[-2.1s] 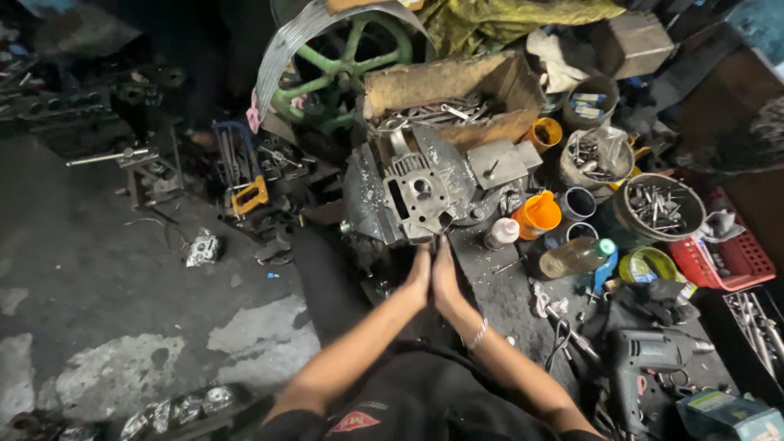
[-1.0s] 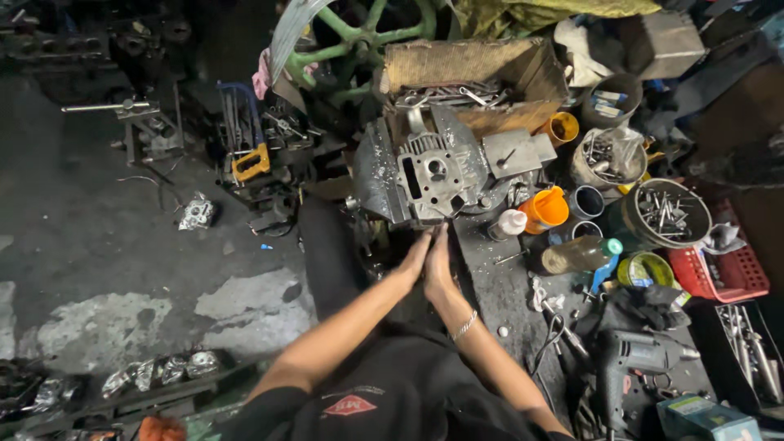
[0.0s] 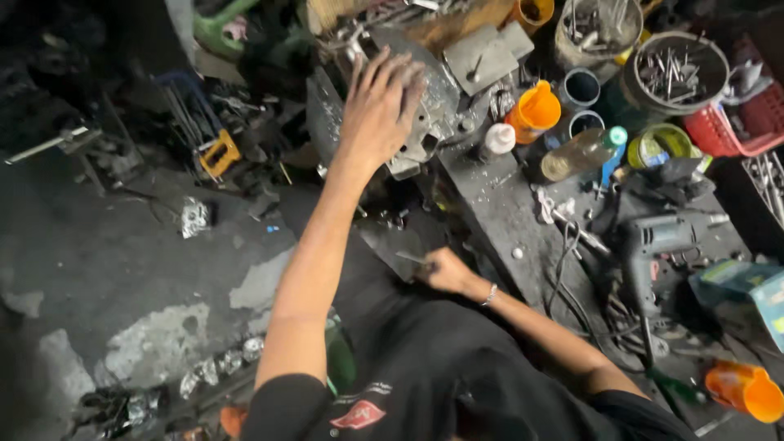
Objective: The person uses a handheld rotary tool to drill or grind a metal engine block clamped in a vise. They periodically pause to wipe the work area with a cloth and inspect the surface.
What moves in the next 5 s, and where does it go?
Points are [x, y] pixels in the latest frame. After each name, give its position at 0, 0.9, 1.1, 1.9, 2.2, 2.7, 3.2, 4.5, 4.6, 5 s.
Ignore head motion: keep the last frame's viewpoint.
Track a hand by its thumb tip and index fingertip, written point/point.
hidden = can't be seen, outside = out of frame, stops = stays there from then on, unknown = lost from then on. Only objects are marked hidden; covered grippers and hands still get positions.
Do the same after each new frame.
dark grey rag: [668, 185] [668, 185] [668, 185] [668, 185] [668, 185] [668, 185] [667, 194] [598, 265] [599, 260] [581, 253]
small metal engine valve: hidden hidden hidden hidden [392, 105] hidden hidden [437, 260] [444, 256] [525, 250]
thin black rubber tube: [413, 258] [580, 200] stops
left hand: [421, 74]/[416, 49] [418, 78]/[415, 68] [416, 103]/[409, 83] [390, 116]/[401, 88] [382, 107]/[389, 84] [327, 103]/[327, 84] [257, 236]/[256, 230] [427, 262]/[437, 247] [433, 263]/[441, 248] [502, 250]/[508, 242]
right hand: [417, 257]/[422, 255] [505, 176]/[461, 159] [490, 154]/[442, 141] [479, 152]/[456, 158] [457, 158]/[446, 160] [467, 178]/[473, 165] [661, 209]/[701, 200] [578, 261]/[589, 252] [587, 259]/[601, 251] [561, 249]/[569, 238]

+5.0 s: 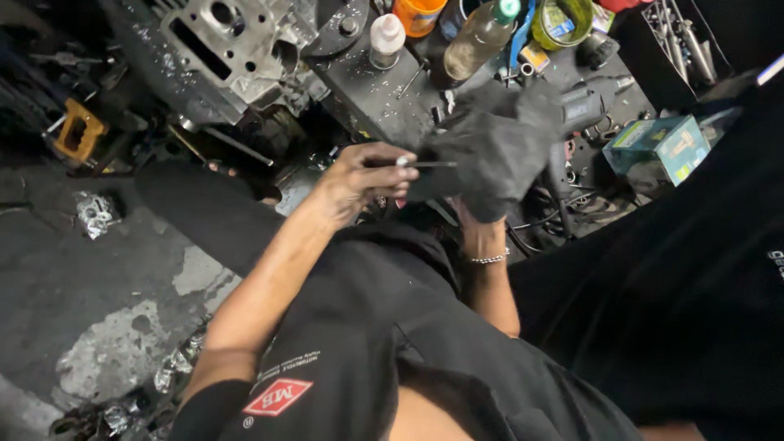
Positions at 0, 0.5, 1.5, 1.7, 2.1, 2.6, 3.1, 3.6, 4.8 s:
dark grey rag: [496, 147] [441, 141] [444, 129] [463, 159] [444, 164] [442, 200] [437, 200] [542, 170] [439, 182]
small metal engine valve: [423, 163] [438, 164] [443, 165] [438, 164] [456, 171] [428, 185] [464, 184] [614, 172] [450, 184]
left hand: [396, 172]/[404, 160] [421, 172]/[417, 166] [431, 174]/[422, 165] [429, 174]/[421, 157] [432, 180]/[430, 175] [402, 203]/[395, 173] [409, 200]/[409, 169] [363, 207]/[355, 189] [331, 218]/[329, 192]
right hand: [462, 150]/[471, 135] [439, 159]/[431, 148] [416, 175]/[424, 149] [448, 154]/[468, 148] [407, 179]/[416, 153] [433, 181]/[438, 157] [414, 204]/[404, 183] [427, 205]/[418, 187] [412, 189]/[413, 165]

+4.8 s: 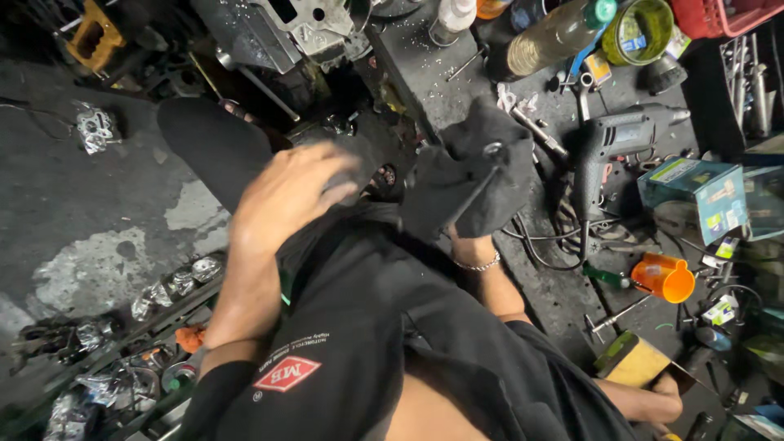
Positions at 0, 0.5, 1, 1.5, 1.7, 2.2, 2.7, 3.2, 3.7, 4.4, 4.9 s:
dark grey rag: [472, 174] [474, 162] [471, 137] [429, 125] [443, 130] [518, 106] [507, 138] [400, 120] [397, 126] [436, 118] [423, 118]
small metal engine valve: [483, 178] [430, 183] [427, 195] [417, 150] [421, 153] [392, 168] [450, 172] [447, 145] [451, 144] [468, 145] [453, 141]
left hand: [357, 188]/[361, 160] [446, 198]/[438, 192] [435, 211]/[445, 216] [433, 168]/[428, 170] [429, 176]/[434, 176] [381, 196]/[399, 202] [437, 200]/[436, 207] [444, 185]/[457, 178] [450, 198]/[458, 189] [453, 181]/[462, 179] [455, 192]/[465, 185]
right hand: [443, 174]/[448, 150] [406, 173]/[412, 146] [426, 159]/[438, 133] [444, 161]/[439, 141] [448, 161]/[445, 148] [537, 152]/[538, 113] [505, 124]/[506, 88] [455, 156]/[442, 148] [444, 176]/[442, 158] [461, 161]/[467, 163] [456, 157]/[459, 159]

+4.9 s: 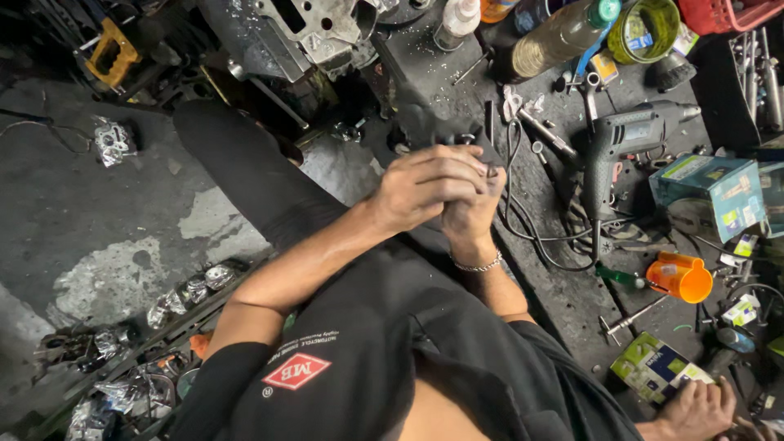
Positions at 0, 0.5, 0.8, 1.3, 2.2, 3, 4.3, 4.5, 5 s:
dark grey rag: [435, 129] [451, 200] [430, 183] [445, 182] [493, 174] [436, 190] [341, 34] [364, 39] [401, 66]
small metal engine valve: [467, 142] [451, 156] [442, 165] [434, 164] [451, 70] [455, 75] stops
left hand: [466, 198]/[476, 191] [445, 191]/[455, 191] [415, 202]/[427, 183] [415, 195]/[434, 159] [460, 75]/[463, 56] [396, 183]/[409, 172] [263, 163]/[264, 156] stops
right hand: [467, 167]/[470, 169] [461, 164]/[474, 138] [456, 171]/[458, 173] [473, 179]/[476, 166] [548, 183]/[536, 166] [496, 176]/[454, 137] [340, 22]/[321, 12] outside outside

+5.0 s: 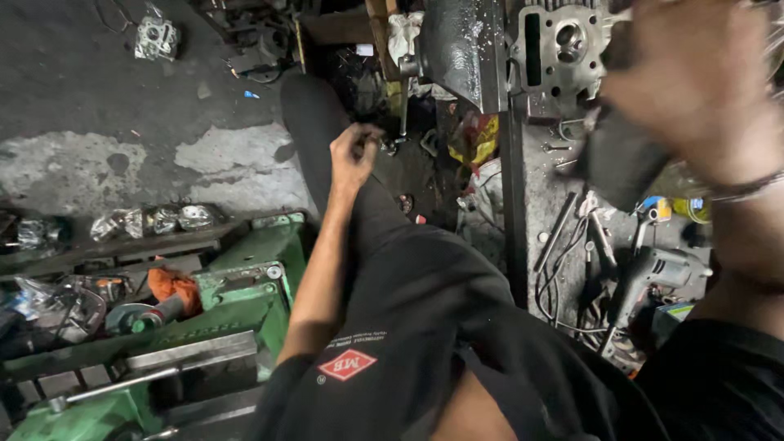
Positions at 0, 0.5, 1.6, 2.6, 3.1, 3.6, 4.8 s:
dark grey rag: [619, 147] [596, 49] [595, 149] [653, 80] [622, 33] [630, 101] [706, 294]
left hand: [370, 136]/[374, 131] [367, 137]/[372, 132] [364, 131]/[371, 124] [382, 74]/[386, 73] [367, 76]/[373, 74] [355, 71]/[362, 69] [386, 83]/[387, 83]
right hand: [609, 58]/[632, 13] [593, 98]/[582, 61] [593, 97]/[593, 80] [629, 114]/[637, 83] [599, 80]/[600, 57] [609, 82]/[593, 52] [762, 247]/[766, 247]

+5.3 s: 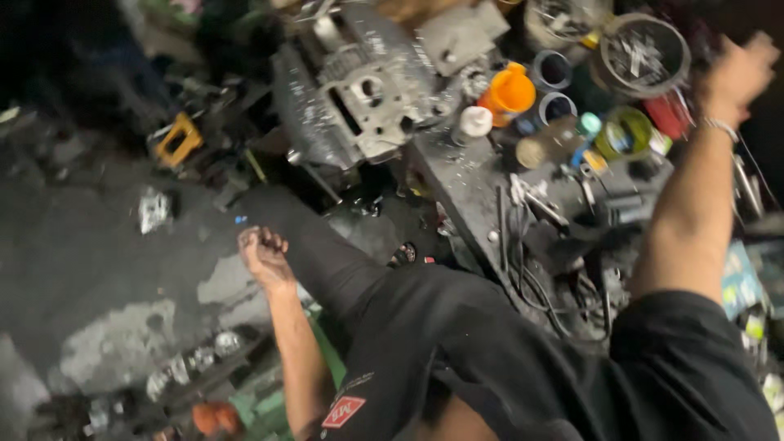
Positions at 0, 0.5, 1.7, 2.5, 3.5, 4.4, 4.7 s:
light grey cloth: hidden [644, 177] [376, 123] [459, 170] [407, 120] [391, 123] [389, 146]
left hand: [251, 238]/[254, 233] [363, 280]/[361, 254] [317, 91]/[300, 66] [309, 102]/[305, 90] [308, 238]/[312, 217] [275, 251]/[277, 245] [269, 232]/[272, 225]
right hand: [695, 53]/[727, 17] [647, 207]/[663, 185] [384, 134]/[372, 113] [455, 141]/[439, 142] [427, 137]/[402, 119] [380, 153]/[388, 122] [383, 144]/[379, 150]

